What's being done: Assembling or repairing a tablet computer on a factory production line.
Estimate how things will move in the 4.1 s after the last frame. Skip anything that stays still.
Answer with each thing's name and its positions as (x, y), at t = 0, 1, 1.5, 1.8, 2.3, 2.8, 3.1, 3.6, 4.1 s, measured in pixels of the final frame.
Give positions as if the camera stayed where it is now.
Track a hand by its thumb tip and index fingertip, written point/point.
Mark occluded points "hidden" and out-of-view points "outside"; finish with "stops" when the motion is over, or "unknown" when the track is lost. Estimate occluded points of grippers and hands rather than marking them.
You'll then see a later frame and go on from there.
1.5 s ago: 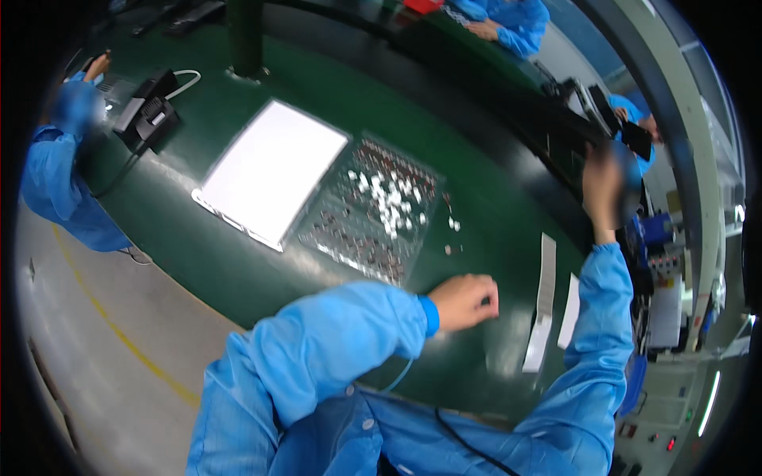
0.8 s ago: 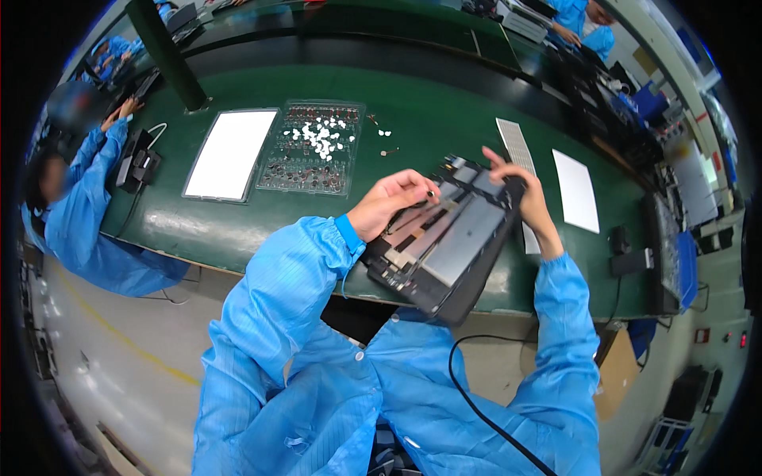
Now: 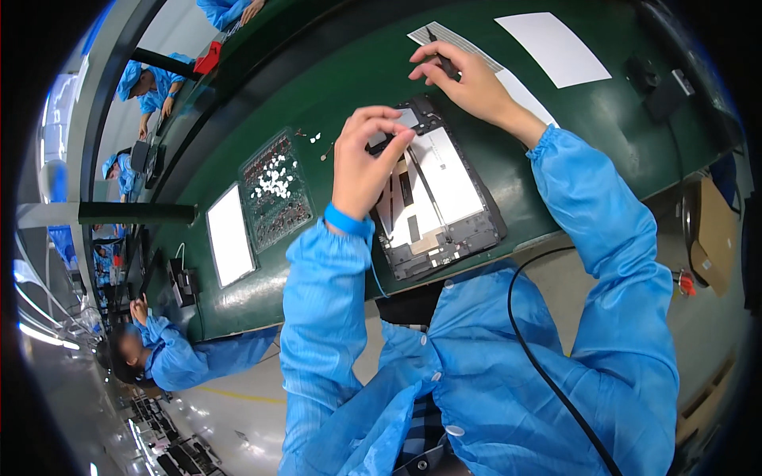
black tweezers: (443, 58) (430, 100) (426, 99) (451, 50) (512, 52) (507, 56) (503, 44) (404, 91) (408, 90)
left hand: (412, 139)/(406, 134) (424, 132)/(420, 125) (417, 127)/(410, 126) (418, 121)/(410, 107) (482, 114)/(496, 102) (484, 112)/(496, 102) (412, 102)/(424, 82) (363, 141)/(360, 120) (364, 143)/(359, 123)
right hand: (426, 66)/(418, 58) (426, 119)/(408, 89) (424, 122)/(411, 93) (444, 50)/(428, 46) (505, 46)/(499, 52) (501, 54)/(496, 58) (498, 38)/(483, 45) (389, 95)/(396, 98) (396, 87)/(398, 89)

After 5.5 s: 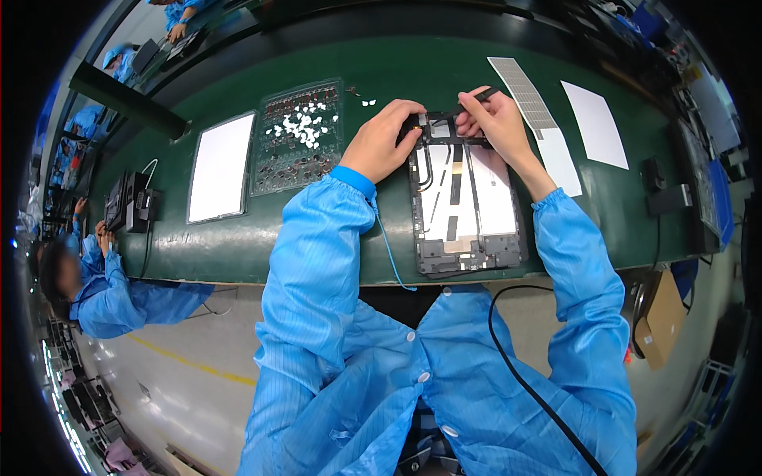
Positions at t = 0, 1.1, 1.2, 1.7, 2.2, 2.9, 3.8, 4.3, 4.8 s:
black tablet chassis with exposed silver interior: (464, 194) (468, 199) (468, 199) (468, 199) (468, 199) (468, 199) (468, 199) (480, 168) (409, 21)
black tweezers: (475, 101) (540, 80) (564, 97) (558, 121) (561, 115) (508, 114) (525, 106) (571, 152) (532, 106)
left hand: (418, 130)/(421, 111) (406, 131)/(429, 131) (426, 131)/(445, 130) (526, 159)/(532, 149) (520, 151)/(526, 142) (458, 142)/(466, 127) (461, 144)/(477, 134) (451, 133)/(443, 108) (480, 143)/(486, 139)
right hand: (461, 96)/(460, 103) (534, 75)/(528, 73) (560, 90)/(555, 90) (552, 115)/(545, 121) (558, 105)/(546, 110) (499, 104)/(494, 111) (516, 100)/(508, 94) (538, 149)/(556, 141) (451, 7)/(462, 3)

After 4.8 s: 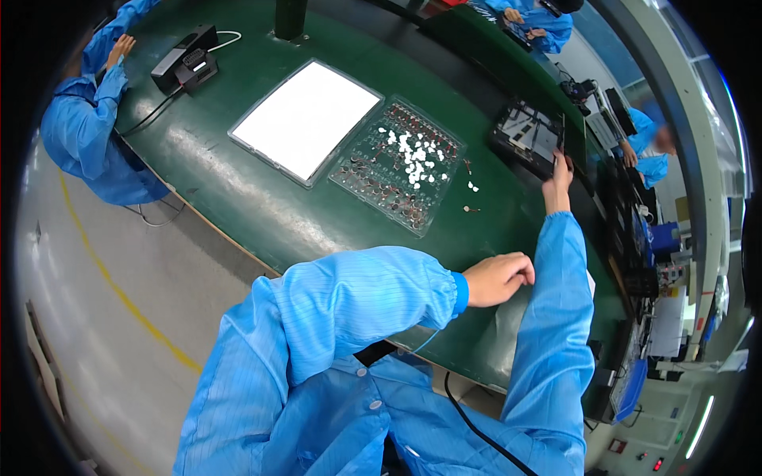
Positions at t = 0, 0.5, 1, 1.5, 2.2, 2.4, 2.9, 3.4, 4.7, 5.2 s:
black tablet chassis with exposed silver interior: (529, 138) (523, 121) stops
black tweezers: (564, 273) (558, 231) (527, 243) (513, 258) (511, 260) (516, 267) (514, 259) (562, 263) (511, 263) (511, 264)
long backing sheet of gray adhesive strips: (562, 296) (562, 296) (562, 296) (562, 296) (562, 296) (562, 296) (562, 296) (579, 282) (577, 304) (577, 304)
tiny dark component with flex cable: (468, 208) hidden hidden hidden hidden hidden hidden (496, 246) hidden hidden
left hand: (521, 277)/(526, 277) (493, 244)/(499, 234) (450, 193)/(447, 179) (486, 254)/(481, 246) (493, 248)/(487, 243) (498, 256)/(494, 248) (488, 248)/(487, 242) (484, 240)/(487, 234) (479, 253)/(480, 247) (481, 254)/(479, 250)
right hand: (555, 148)/(563, 151) (549, 217)/(555, 209) (512, 249)/(520, 237) (498, 256)/(506, 251) (498, 255)/(503, 256) (502, 258)/(507, 257) (498, 257)/(508, 252) (533, 271)/(549, 263) (493, 267)/(501, 262) (493, 266)/(502, 257)

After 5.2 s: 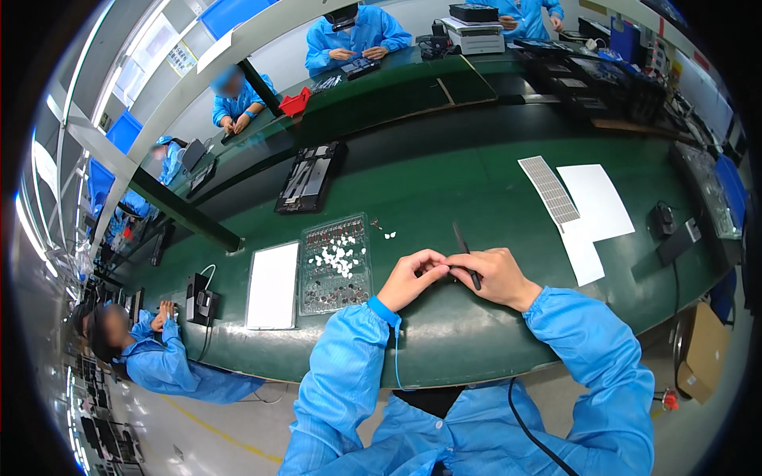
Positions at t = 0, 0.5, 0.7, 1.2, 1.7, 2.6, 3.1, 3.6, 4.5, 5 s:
right hand: (454, 272)/(450, 261) (456, 269)/(455, 261) (455, 269)/(457, 260) (455, 267)/(455, 258) (454, 270)/(456, 261) (454, 269)/(453, 256) (456, 265)/(456, 253) (456, 264)/(458, 254) (459, 255)/(459, 248) (457, 260)/(456, 258)

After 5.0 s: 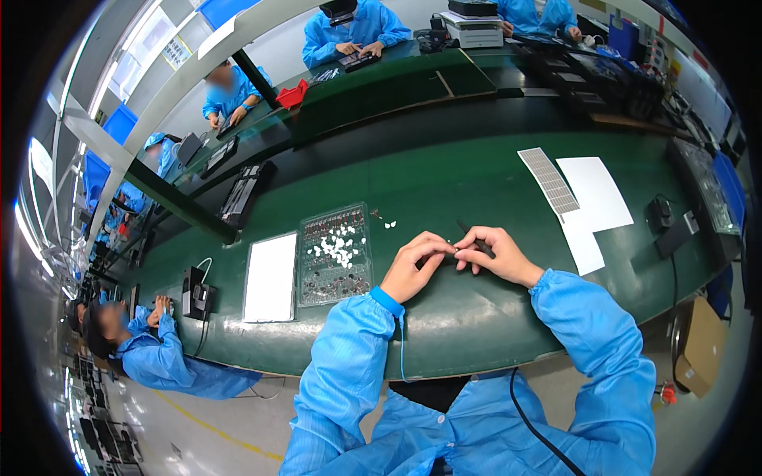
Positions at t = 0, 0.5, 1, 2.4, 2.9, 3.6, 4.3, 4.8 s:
black tablet chassis with exposed silver interior: hidden hidden hidden hidden hidden (342, 111) (400, 71) (513, 263)
tiny dark component with flex cable: (454, 246) (456, 247) (402, 202) hidden (440, 205) hidden hidden hidden
left hand: (440, 255)/(452, 249) (440, 253)/(450, 245) (439, 245)/(405, 196) (433, 252)/(432, 240) (448, 256)/(438, 206) (488, 294)/(485, 257) (476, 285)/(474, 248) (405, 233)/(382, 206)
right hand: (460, 251)/(458, 249) (459, 253)/(454, 241) (463, 245)/(455, 233) (462, 246)/(456, 243) (468, 236)/(463, 232) (377, 115)/(366, 105) (432, 59)/(418, 50) (586, 193)/(576, 181)

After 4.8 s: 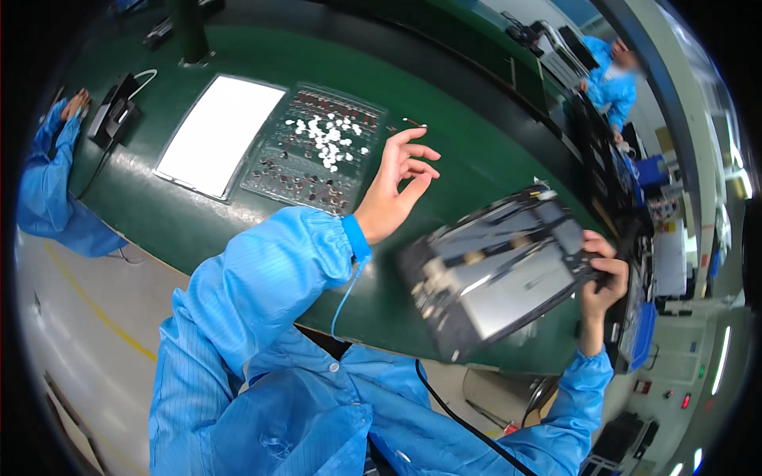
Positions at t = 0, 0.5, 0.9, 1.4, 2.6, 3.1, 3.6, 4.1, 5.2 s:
black tablet chassis with exposed silver interior: (498, 271) (440, 262) (440, 266) (444, 273) (444, 273) (436, 273) stops
black tweezers: hidden (517, 188) (498, 212) (514, 220) (500, 212) (486, 204) (595, 245) (534, 220) (532, 230)
long backing sheet of gray adhesive strips: (541, 252) (541, 252) (541, 252) (541, 252) (541, 252) (541, 252) (541, 252) (511, 244) (508, 243)
left hand: (425, 177)/(420, 132) (436, 234)/(452, 192) (462, 211)/(475, 205) (455, 220)/(481, 219) (470, 227)/(468, 222) (464, 216)/(462, 211) (507, 263)/(526, 255) (489, 259)/(498, 251) (490, 261)/(496, 252)
right hand: (584, 262)/(592, 254) (496, 208)/(501, 195) (473, 222)/(494, 200) (495, 217)/(502, 206) (475, 220)/(490, 204) (466, 212)/(480, 192) (596, 238)/(586, 220) (542, 218)/(528, 213) (529, 226)/(521, 224)

